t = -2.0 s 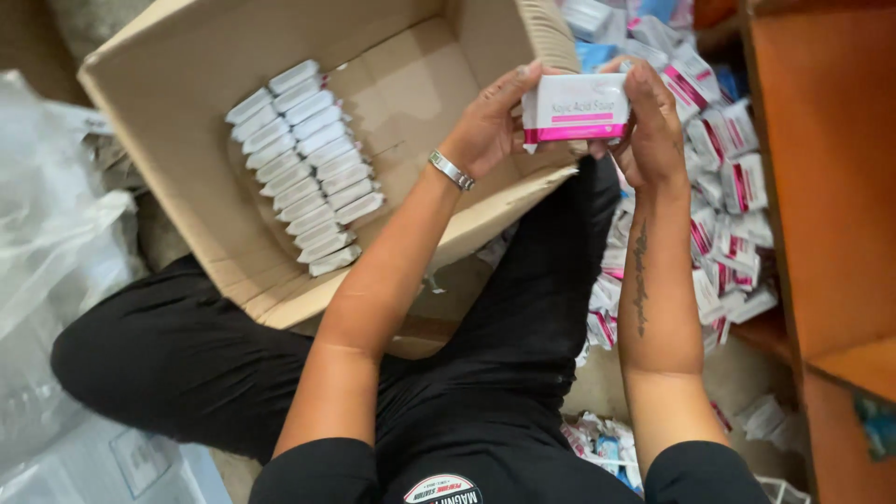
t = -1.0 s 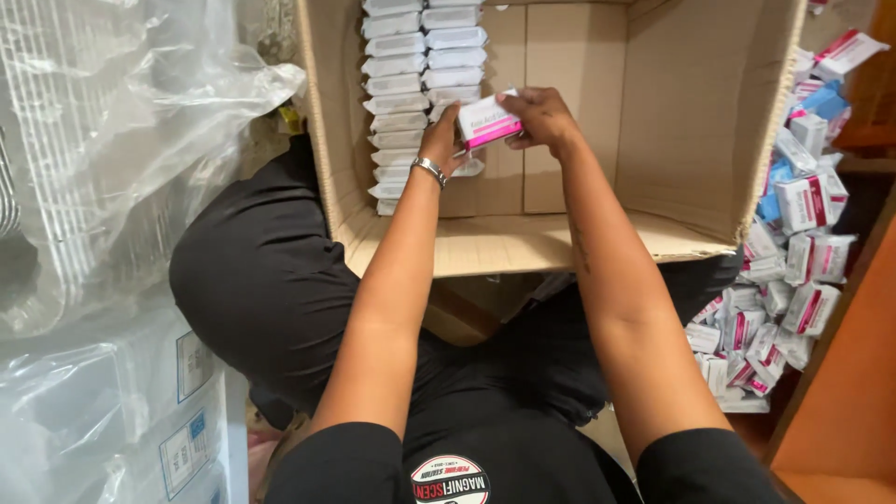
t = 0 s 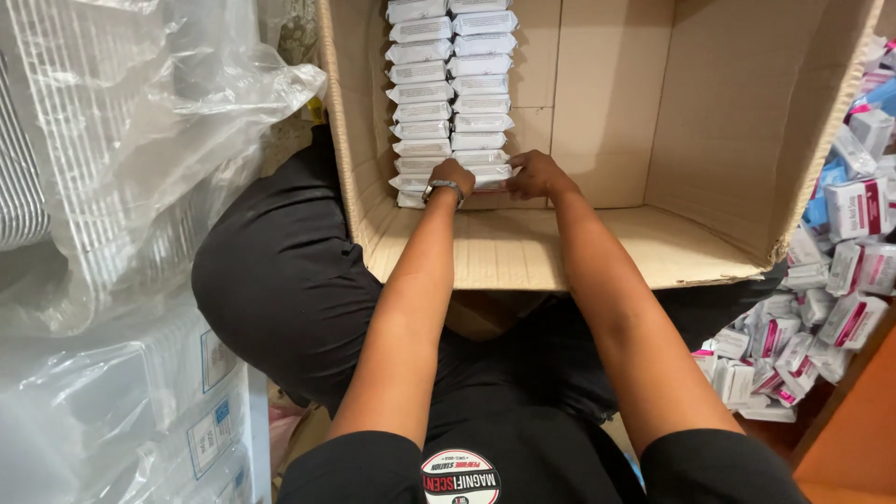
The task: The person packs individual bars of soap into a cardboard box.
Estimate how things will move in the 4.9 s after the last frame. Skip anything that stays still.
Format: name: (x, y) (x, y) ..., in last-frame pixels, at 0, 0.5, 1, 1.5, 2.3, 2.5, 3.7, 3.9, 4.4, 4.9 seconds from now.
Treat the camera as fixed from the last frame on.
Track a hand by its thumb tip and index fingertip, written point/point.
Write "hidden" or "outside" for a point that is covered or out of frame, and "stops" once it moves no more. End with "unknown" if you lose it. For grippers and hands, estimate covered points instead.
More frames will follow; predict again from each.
white and pink wrapped soap bar: (487, 175) (485, 175) (486, 171) (481, 177) (438, 181) stops
white and pink wrapped soap bar: hidden hidden hidden hidden hidden hidden (691, 341) (702, 345) (726, 352) (732, 354)
left hand: (466, 172)/(458, 175) (465, 161)/(466, 162) (477, 146)/(487, 137) (463, 141)/(482, 138) (796, 235)/(816, 232) (817, 337)/(827, 332) (675, 321)/(658, 321) (680, 319)/(665, 319) (710, 335)/(702, 327) (730, 353)/(729, 334)
right hand: (501, 185)/(503, 173) (501, 182)/(501, 180) (502, 193)/(489, 170) (499, 188)/(502, 184) (834, 279)/(842, 244) (859, 376)/(863, 348) (707, 360)/(719, 348) (727, 371)/(747, 360) (738, 383)/(771, 372) (752, 385)/(760, 363)

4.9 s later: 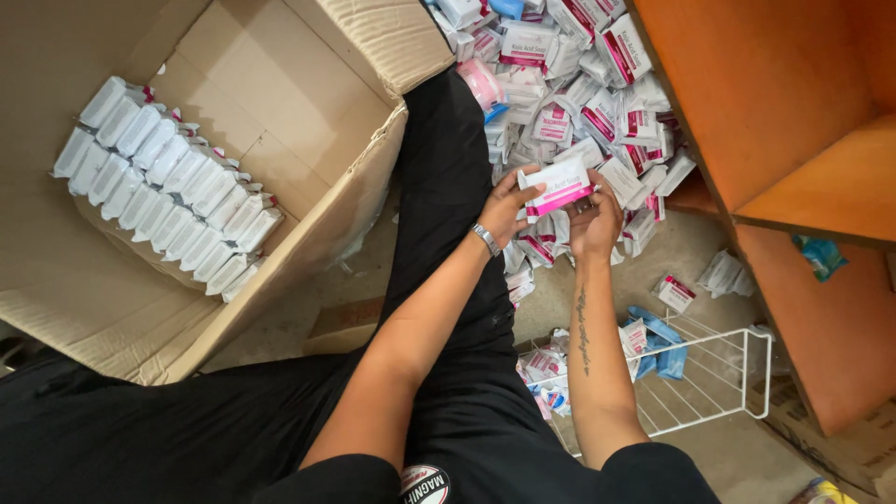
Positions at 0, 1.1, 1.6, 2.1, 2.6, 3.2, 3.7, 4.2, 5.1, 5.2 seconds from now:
white and pink wrapped soap bar: (556, 185) (335, 110) (178, 109) (238, 174) (271, 193) (274, 192) (281, 194) (253, 205) stops
left hand: (541, 189)/(538, 171) (267, 72)/(328, 74) (157, 89)/(204, 93) (241, 173)/(265, 173) (269, 198)/(264, 194) (267, 192)/(270, 187) (268, 190)/(276, 191) (213, 167)/(194, 161) (501, 63)/(499, 62) (499, 56)/(504, 55)
right hand: (596, 197)/(592, 171) (400, 81)/(386, 40) (196, 60)/(208, 64) (225, 167)/(243, 160) (281, 190)/(286, 161) (282, 190)/(262, 147) (288, 191)/(265, 149) (130, 121)/(117, 94) (518, 27)/(514, 9) (510, 52)/(512, 34)

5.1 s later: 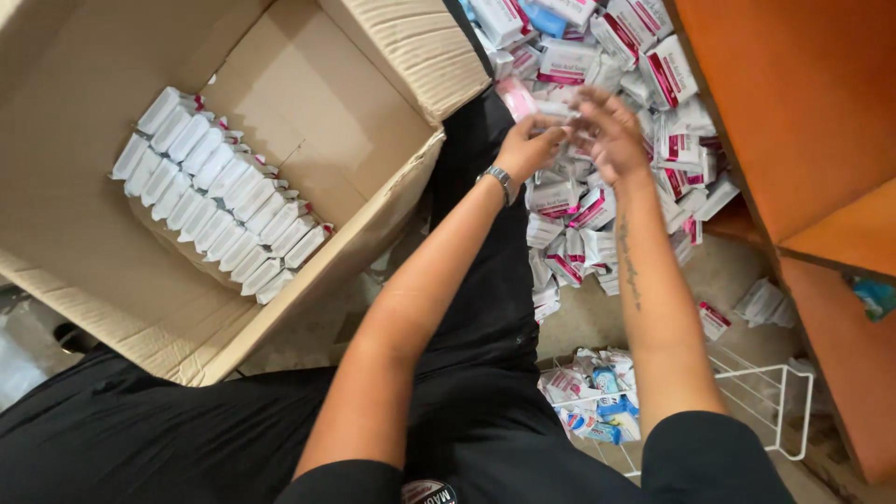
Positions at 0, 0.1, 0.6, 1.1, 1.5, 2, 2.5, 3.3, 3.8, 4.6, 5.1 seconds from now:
white and pink wrapped soap bar: hidden hidden hidden (603, 145) (607, 147) (592, 158) (562, 126) (396, 73) (370, 155) (394, 234) (391, 227)
left hand: (563, 131)/(559, 128) (559, 123)/(561, 120) (556, 108)/(557, 103) (571, 120)/(572, 112) (579, 141)/(583, 126) (574, 135)/(573, 130) (531, 94)/(544, 91) (277, 56)/(307, 66) (321, 191)/(327, 163) (344, 252)/(341, 234) (335, 212)/(343, 214)
right hand: (587, 105)/(583, 88) (572, 121)/(573, 104) (542, 142)/(550, 116) (627, 143)/(609, 135) (643, 126)/(595, 152) (645, 128)/(582, 155) (614, 80)/(546, 112) (360, 35)/(370, 71) (310, 158)/(337, 152) (368, 244)/(366, 232) (370, 228)/(370, 208)

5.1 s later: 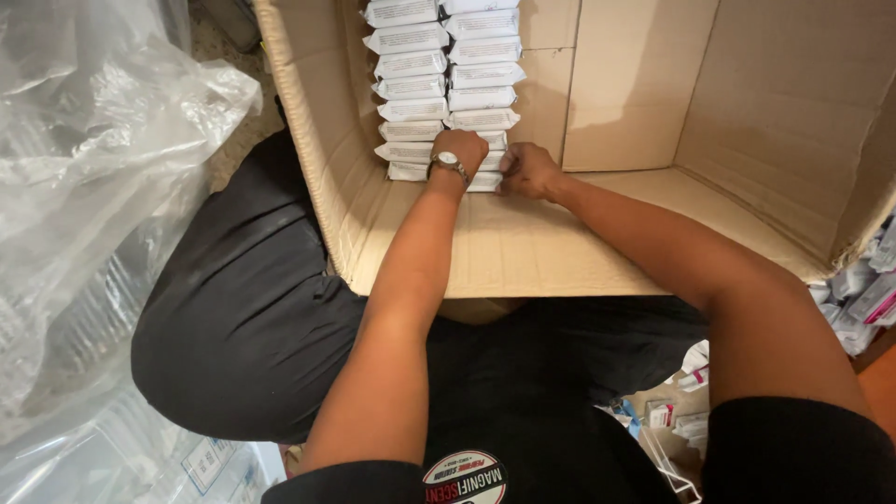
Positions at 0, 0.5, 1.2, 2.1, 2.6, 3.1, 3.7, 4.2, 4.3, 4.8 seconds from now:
white and pink wrapped soap bar: (484, 182) (464, 174) (428, 133) stops
white and pink wrapped soap bar: hidden hidden hidden (721, 264) (722, 276) (750, 292) (784, 305) (865, 278) (880, 272) (835, 197)
left hand: (468, 149)/(472, 155) (473, 162)/(464, 142) (820, 164)/(832, 154) (747, 261)/(736, 252) (744, 248)/(733, 239) (754, 256)/(740, 248) (783, 259)/(774, 258) (869, 219)/(852, 205) (876, 205)/(855, 189) (809, 96)/(796, 91)
right hand: (497, 192)/(508, 172) (514, 182)/(497, 150) (866, 222)/(875, 172) (722, 269)/(745, 255) (729, 281)/(740, 279) (794, 306)/(795, 298) (840, 318)/(805, 296) outside/(870, 248) outside/(885, 238) outside/(852, 135)

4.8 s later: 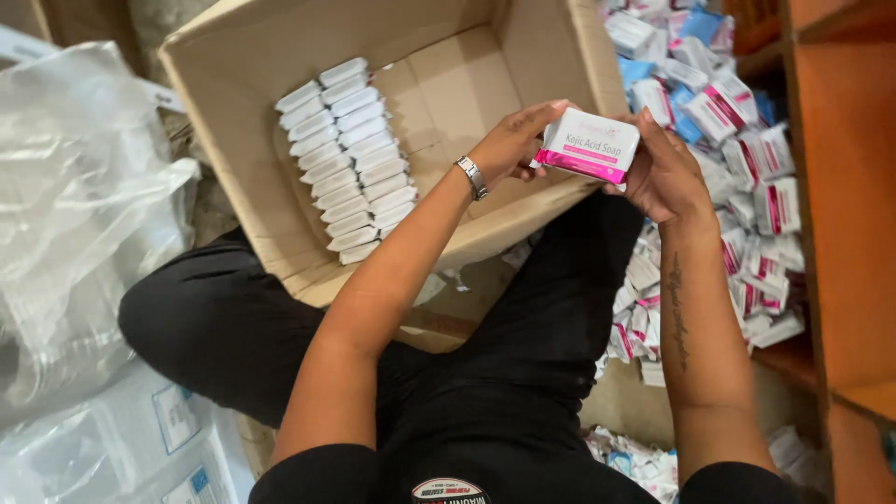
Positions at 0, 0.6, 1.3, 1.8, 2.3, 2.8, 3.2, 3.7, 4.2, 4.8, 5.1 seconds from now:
white and pink wrapped soap bar: (589, 146) (426, 85) (311, 38) (289, 28) (301, 39) (304, 53) (274, 56) stops
white and pink wrapped soap bar: hidden hidden hidden hidden hidden hidden hidden hidden (622, 244) (626, 257) (641, 247)
left hand: (560, 106)/(573, 109) (421, 77)/(427, 84) (317, 62)/(299, 45) (295, 53)/(278, 45) (300, 57)/(299, 52) (302, 62)/(304, 67) (327, 35)/(329, 33) (473, 33)/(480, 18) (652, 188)/(661, 181) (643, 230)/(645, 223) (642, 226)/(644, 221)
right hand: (654, 112)/(612, 120) (449, 48)/(440, 60) (328, 40)/(325, 18) (311, 21)/(311, 15) (324, 24)/(330, 28) (326, 34)/(333, 31) (325, 19)/(324, 1) (507, 26)/(504, 12) (680, 185)/(675, 175) (609, 264)/(633, 234) (621, 255)/(643, 239)

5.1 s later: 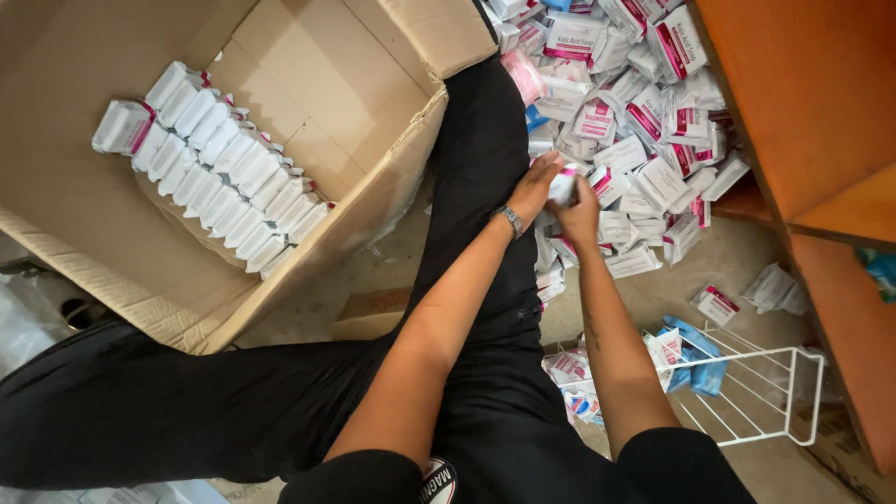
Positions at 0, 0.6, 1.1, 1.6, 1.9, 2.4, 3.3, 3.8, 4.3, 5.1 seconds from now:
white and pink wrapped soap bar: (563, 186) (583, 191) (583, 174) (566, 169) (536, 132) (330, 91) (141, 68) (125, 65) (118, 72) (117, 79)
left hand: (556, 164)/(561, 153) (566, 172)/(565, 158) (560, 173)/(554, 159) (554, 173)/(548, 145) (522, 134)/(508, 107) (329, 82)/(316, 60) (163, 65)/(161, 63) (131, 73)/(126, 67) (116, 87)/(123, 79) (125, 89)/(126, 88)
right hand: (545, 202)/(564, 176) (609, 176)/(573, 153) (640, 170)/(575, 163) (614, 144)/(575, 139) (594, 94)/(552, 106) (394, 16)/(374, 30) (117, 52)/(128, 33) (109, 55)/(117, 46) (100, 50)/(109, 55) (123, 68)/(91, 60)

